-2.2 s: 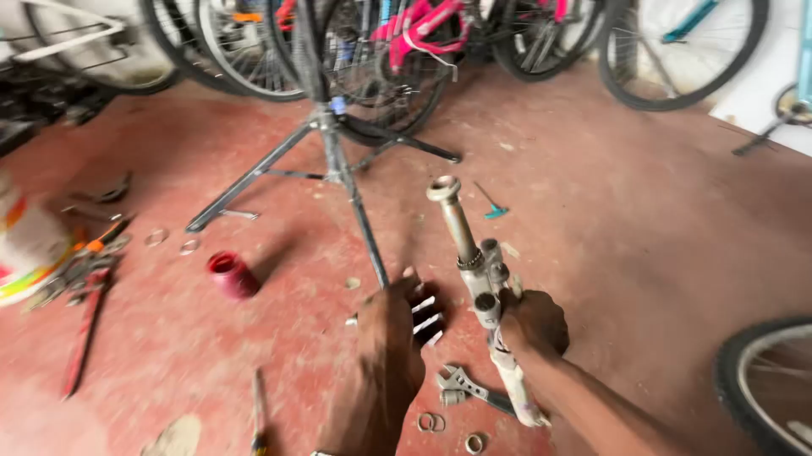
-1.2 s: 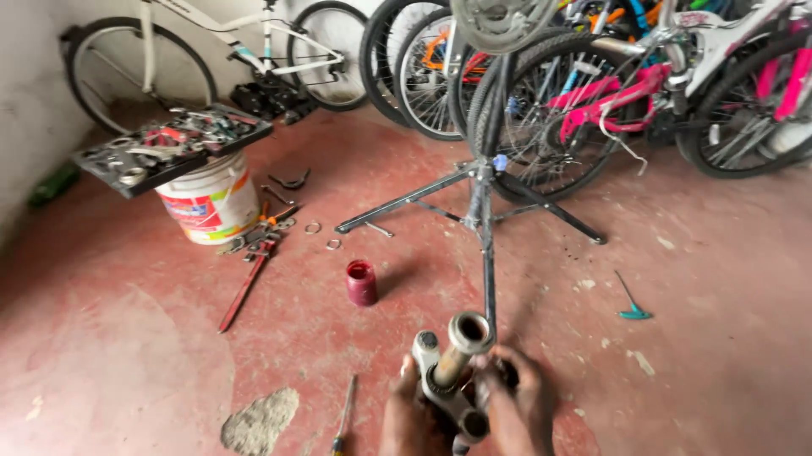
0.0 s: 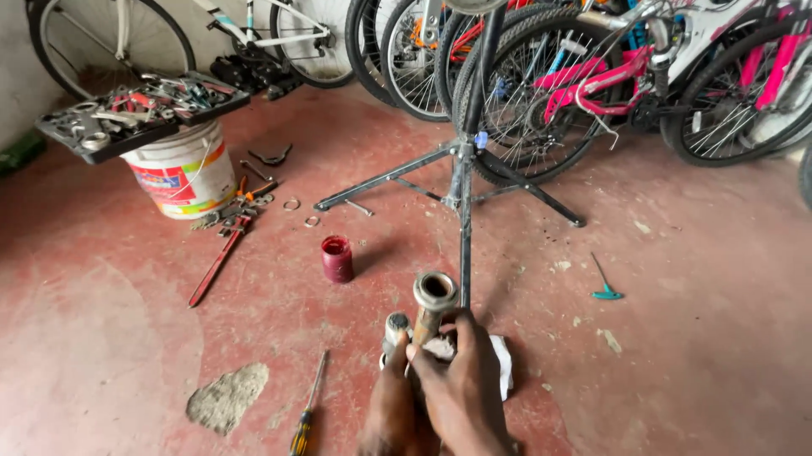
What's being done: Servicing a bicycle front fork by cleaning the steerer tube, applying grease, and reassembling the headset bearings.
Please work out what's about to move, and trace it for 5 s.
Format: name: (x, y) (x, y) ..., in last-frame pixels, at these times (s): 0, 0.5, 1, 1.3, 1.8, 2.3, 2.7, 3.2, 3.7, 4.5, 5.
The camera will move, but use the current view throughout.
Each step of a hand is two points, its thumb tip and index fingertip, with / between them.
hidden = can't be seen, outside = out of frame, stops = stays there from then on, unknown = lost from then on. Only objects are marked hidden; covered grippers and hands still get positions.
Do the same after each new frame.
white bicycle suspension fork: (414, 351) (410, 362) (403, 354) (415, 354) (418, 361) (426, 353) (437, 343) (429, 348) (430, 352) stops
metal headset race ring: (435, 289) (430, 311) (421, 305) (438, 304) (446, 303) (455, 290) (468, 277) (452, 295) (453, 285) (458, 283) (461, 281)
dirty grey rag: (440, 347) (438, 359) (427, 354) (428, 379) (447, 387) (460, 377) (467, 380) (458, 382) (457, 386) stops
left hand: (403, 339)/(443, 339) (397, 370)/(398, 395) (378, 358)/(379, 370) (414, 368)/(403, 331) (424, 383)/(428, 338) (433, 375)/(427, 333) (440, 367)/(444, 329) (430, 373)/(438, 335) (426, 378)/(428, 335) (431, 376)/(437, 343) (437, 375)/(440, 336)
right hand: (414, 355)/(438, 330) (411, 371)/(428, 336) (405, 368)/(416, 330) (415, 369)/(420, 338) (456, 369)/(446, 329) (478, 343)/(481, 346) (445, 293)/(490, 298) (488, 297)/(427, 296) (443, 305)/(448, 277) (438, 296)/(462, 286) (432, 286)/(498, 297)

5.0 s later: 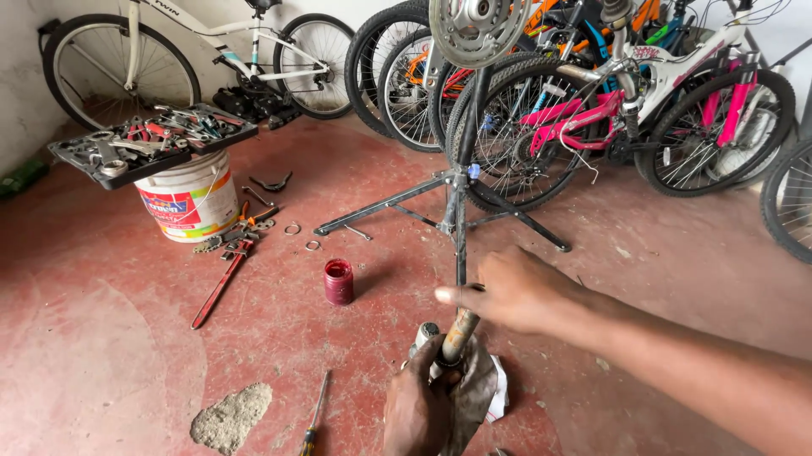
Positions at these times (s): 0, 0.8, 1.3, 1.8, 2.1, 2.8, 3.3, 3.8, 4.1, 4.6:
left hand: (449, 381)/(450, 345) (454, 376)/(437, 333) (455, 378)/(436, 330) (448, 381)/(433, 335) (468, 391)/(429, 331) (464, 389)/(434, 332) stops
right hand: (446, 296)/(506, 308) (481, 318)/(468, 289) (478, 308)/(477, 295) (453, 274)/(495, 311) (444, 284)/(490, 319) (489, 332)/(449, 283) (500, 317)/(458, 316) (492, 335)/(463, 320) (463, 315)/(487, 310) (485, 326)/(464, 300)

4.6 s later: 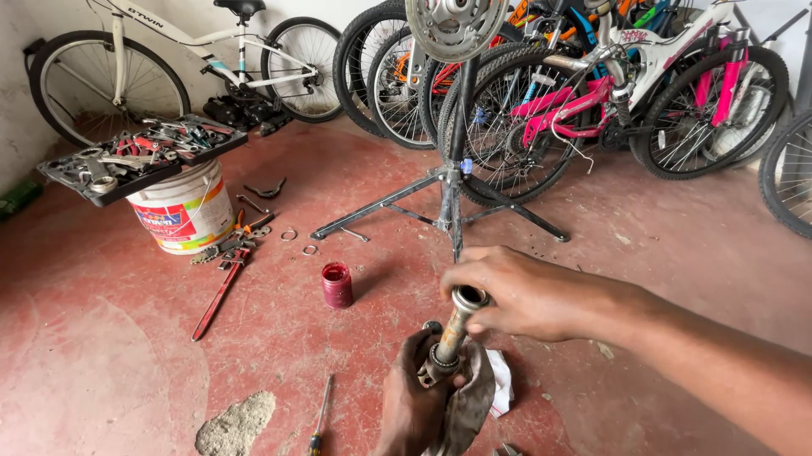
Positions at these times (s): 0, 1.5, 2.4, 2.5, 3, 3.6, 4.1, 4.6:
metal headset race ring: (469, 296) (475, 295) (476, 289) (476, 292) (479, 290) (482, 291) stops
right hand: (476, 325)/(454, 300) (454, 338)/(452, 286) (450, 316)/(480, 284) (471, 314)/(467, 304) (502, 314)/(462, 302) (476, 341)/(448, 282) (454, 325)/(453, 268) (464, 302)/(499, 306)

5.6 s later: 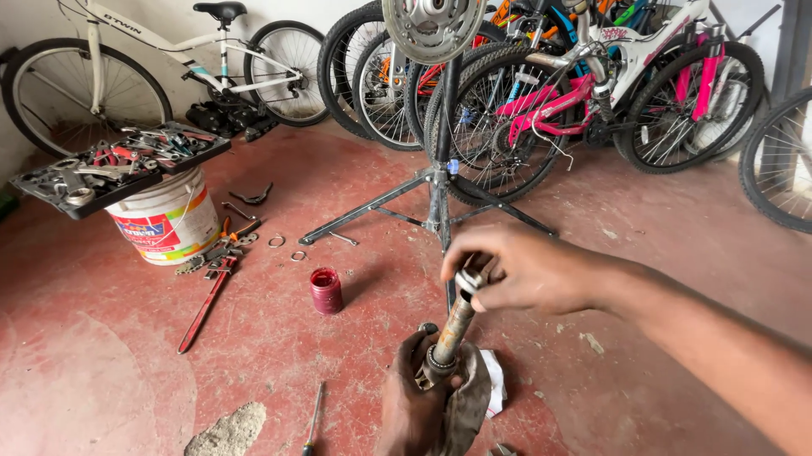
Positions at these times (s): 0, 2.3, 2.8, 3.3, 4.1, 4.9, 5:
white bicycle suspension fork: (439, 362) hidden hidden hidden hidden outside outside
metal headset race ring: (471, 277) hidden hidden hidden outside outside outside
dirty grey rag: (467, 400) hidden hidden outside outside outside outside

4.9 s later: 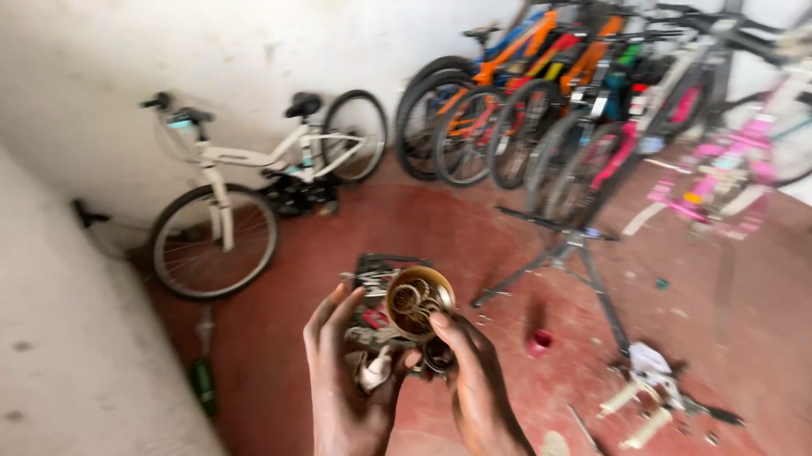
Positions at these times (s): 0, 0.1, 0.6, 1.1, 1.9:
metal headset race ring: (439, 356) (511, 373) outside outside hidden
dirty grey rag: (373, 370) (427, 377) outside outside outside
small brown tub of bearings: (419, 303) (493, 319) outside outside outside
left hand: (417, 354)/(362, 297) (455, 355)/(424, 316) (772, 408)/(757, 390) outside outside
right hand: (442, 323)/(419, 317) (517, 343)/(487, 337) outside outside outside

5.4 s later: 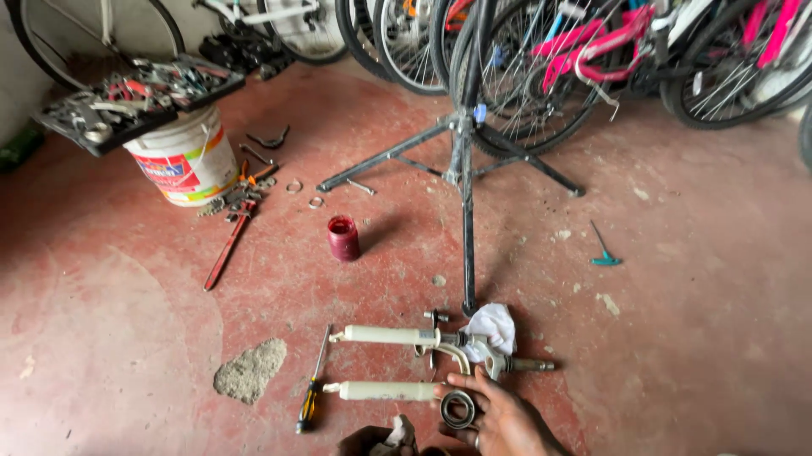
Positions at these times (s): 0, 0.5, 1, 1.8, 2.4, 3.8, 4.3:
metal headset race ring: (458, 408) (433, 396) (419, 337) (423, 303) (437, 308) (432, 302) (440, 306)
dirty grey rag: hidden hidden (432, 380) (467, 334) (460, 350) (457, 345) (452, 341)
right hand: (485, 370)/(449, 380) (445, 411)/(437, 357) (448, 392)/(442, 374) (463, 304)/(457, 304) (458, 325)/(459, 322) (465, 316)/(466, 309) (458, 311)/(464, 314)

